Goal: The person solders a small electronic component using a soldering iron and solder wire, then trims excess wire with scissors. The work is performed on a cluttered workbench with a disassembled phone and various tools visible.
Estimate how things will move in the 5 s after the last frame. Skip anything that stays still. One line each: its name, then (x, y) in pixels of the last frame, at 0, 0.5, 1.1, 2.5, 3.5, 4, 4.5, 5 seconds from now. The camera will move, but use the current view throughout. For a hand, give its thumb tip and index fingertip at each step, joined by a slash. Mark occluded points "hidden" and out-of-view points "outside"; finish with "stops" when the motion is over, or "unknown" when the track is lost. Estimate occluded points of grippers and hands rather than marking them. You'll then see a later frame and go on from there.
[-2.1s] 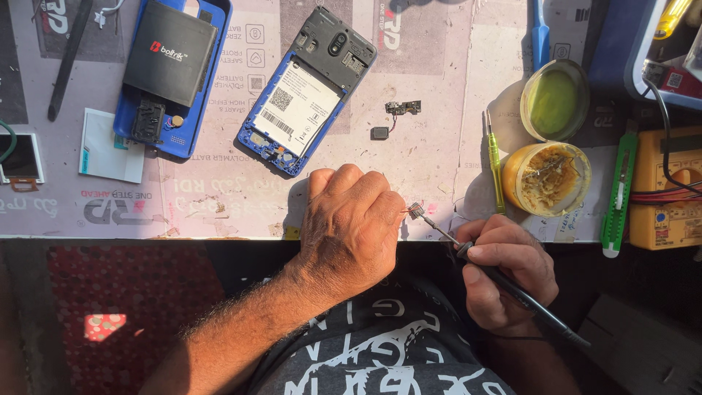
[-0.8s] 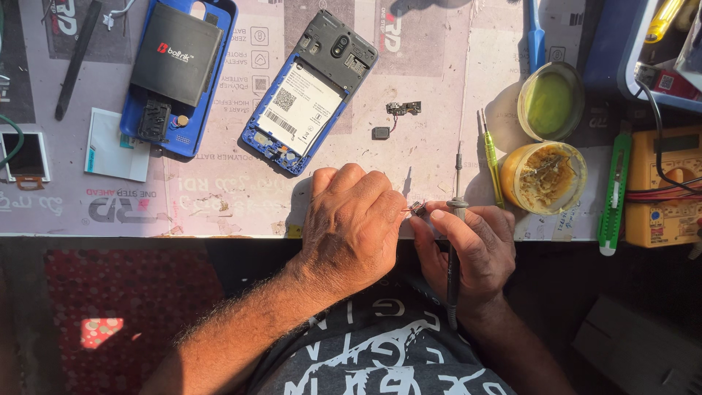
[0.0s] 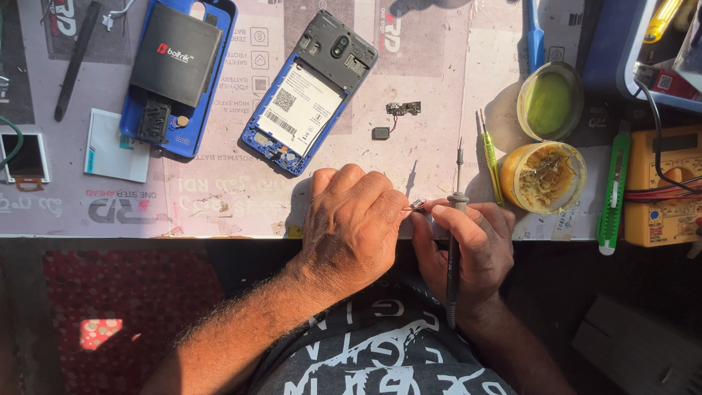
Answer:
left hand: (404, 208)/(401, 207) (403, 206)/(400, 208) (404, 206)/(401, 206) (398, 210)/(418, 207) (394, 194)/(409, 192) stops
right hand: (412, 215)/(442, 212) (411, 210)/(442, 206) (410, 208)/(444, 201) (427, 209)/(446, 212) (420, 208)/(441, 204) stops

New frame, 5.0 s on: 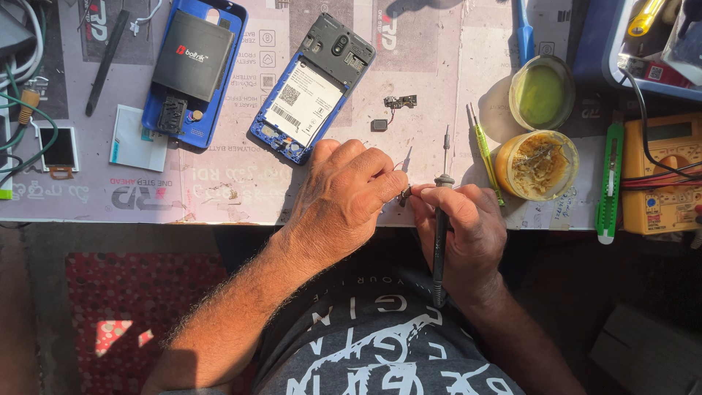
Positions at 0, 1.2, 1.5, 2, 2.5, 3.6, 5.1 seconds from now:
black soldering iron: (442, 219) (440, 216) (438, 216) (442, 208) (441, 206) (439, 201) (467, 216)
right hand: (410, 198)/(431, 194) (409, 200)/(430, 189) (409, 202)/(427, 191) (412, 195)/(422, 184) (411, 193)/(423, 181) (414, 186)/(421, 174) (427, 199)/(454, 190)

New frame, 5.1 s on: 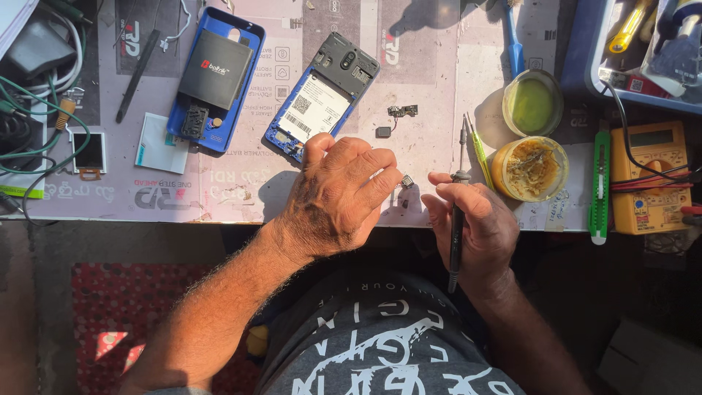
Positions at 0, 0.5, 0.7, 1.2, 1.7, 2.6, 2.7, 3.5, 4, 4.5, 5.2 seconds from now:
black soldering iron: (458, 211) (422, 200) (424, 197) (430, 190) (436, 189) (429, 188) (430, 190) (438, 194) (432, 206) (435, 205) (437, 197)
small square metal component: (407, 181) (394, 177) (396, 174) (402, 166) (402, 168) hidden hidden hidden hidden (398, 170) (397, 191)
left hand: (379, 194)/(396, 173) (378, 178)/(383, 173) (378, 181)/(385, 173) (381, 173)/(387, 171) (383, 172)/(392, 165) (386, 159)/(402, 161) (389, 160)/(403, 160) (394, 173)/(396, 169) (397, 173)/(388, 183) (387, 175)/(394, 169) (389, 184)/(395, 176)
right hand: (420, 197)/(445, 185) (400, 192)/(404, 179) (401, 186)/(404, 174) (411, 186)/(413, 169) (408, 183)/(417, 163) (406, 175)/(411, 166) (405, 176)/(411, 166) (408, 174)/(418, 168) (404, 193)/(409, 185) (412, 190)/(421, 184) (402, 177)/(425, 170)

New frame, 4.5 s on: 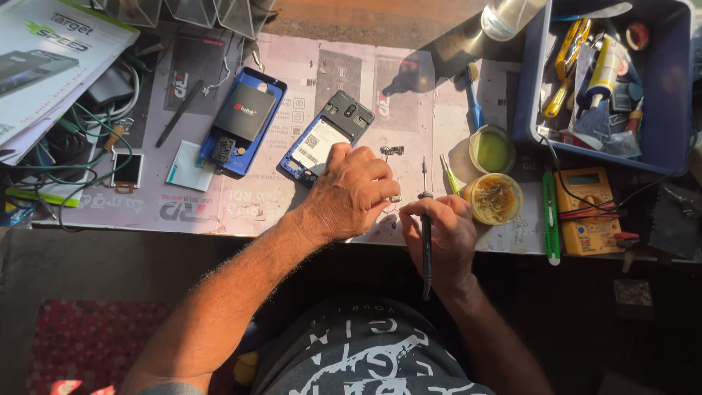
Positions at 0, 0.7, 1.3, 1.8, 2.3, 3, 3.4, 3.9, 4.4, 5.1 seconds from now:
black soldering iron: (426, 228) (428, 220) (418, 215) (426, 217) (418, 215) (417, 214) (415, 215) (408, 217) (409, 216) (445, 253)
small square metal component: (396, 199) (395, 215) (397, 195) (396, 200) (389, 198) (388, 199) (389, 202) (386, 200) (387, 196) (383, 192)
left hand: (387, 203)/(393, 198) (388, 211)/(394, 203) (378, 207)/(387, 202) (375, 204)/(385, 196) (375, 207)/(384, 196) (373, 206)/(382, 198) (371, 201)/(381, 201) (370, 203)/(377, 200) (381, 202)/(380, 199) (375, 199)/(376, 196)
right hand: (406, 217)/(415, 209) (398, 206)/(419, 196) (403, 212)/(405, 195) (403, 211)/(420, 198) (388, 214)/(399, 199) (393, 206)/(402, 199) (392, 206)/(401, 199) (388, 212)/(393, 207) (388, 210)/(395, 202) (435, 256)/(440, 232)

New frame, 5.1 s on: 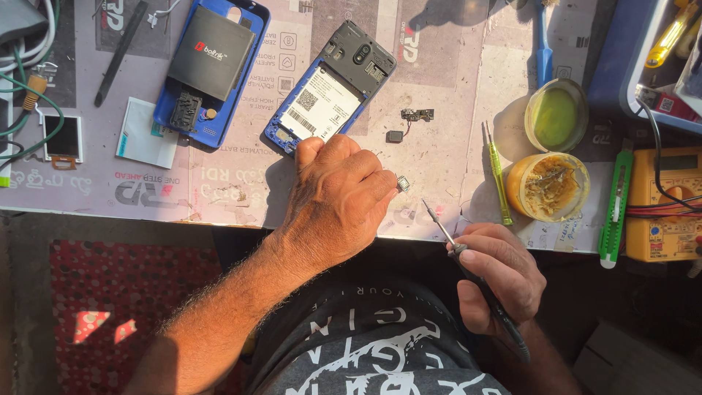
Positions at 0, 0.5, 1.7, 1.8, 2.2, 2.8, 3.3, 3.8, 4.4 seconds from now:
black soldering iron: (477, 279) (480, 266) (499, 300) (499, 296) (500, 297) (492, 292) (489, 286) stops
small square metal component: (403, 183) (405, 183) (432, 201) stops
left hand: (390, 191)/(392, 187) (387, 188)/(392, 188) (416, 205)/(422, 202) (416, 205)/(422, 202) (416, 207)/(421, 202) (414, 206)/(416, 206) stops
right hand: (463, 279)/(475, 251) (468, 267)/(474, 237) (480, 293)/(496, 272) (481, 288)/(497, 267) (468, 275)/(489, 266) (462, 267)/(475, 258) (457, 261)/(473, 254) stops

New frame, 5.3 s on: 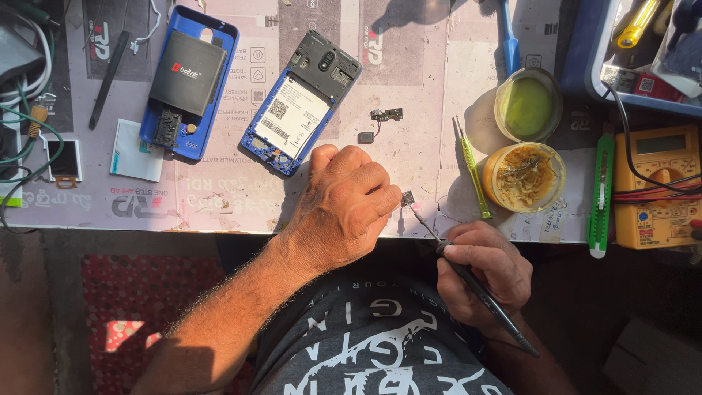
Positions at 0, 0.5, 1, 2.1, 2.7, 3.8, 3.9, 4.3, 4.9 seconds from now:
black soldering iron: (472, 281) (469, 281) (469, 281) (468, 282) (468, 282) (475, 260) (463, 239) (447, 227) (471, 257)
left hand: (388, 203)/(391, 204) (387, 205)/(392, 204) (388, 206)/(392, 205) (390, 204)/(393, 204) (391, 204)/(392, 205) (387, 202)/(392, 204) (388, 203)/(393, 204) (402, 213)/(399, 207) (394, 201)/(392, 201)
right hand: (443, 255)/(455, 245) (440, 255)/(452, 247) (440, 255)/(449, 247) (439, 255)/(449, 248) (440, 257)/(448, 247) (438, 245)/(457, 230) (427, 224)/(448, 211) (410, 222)/(440, 202) (444, 257)/(450, 226)

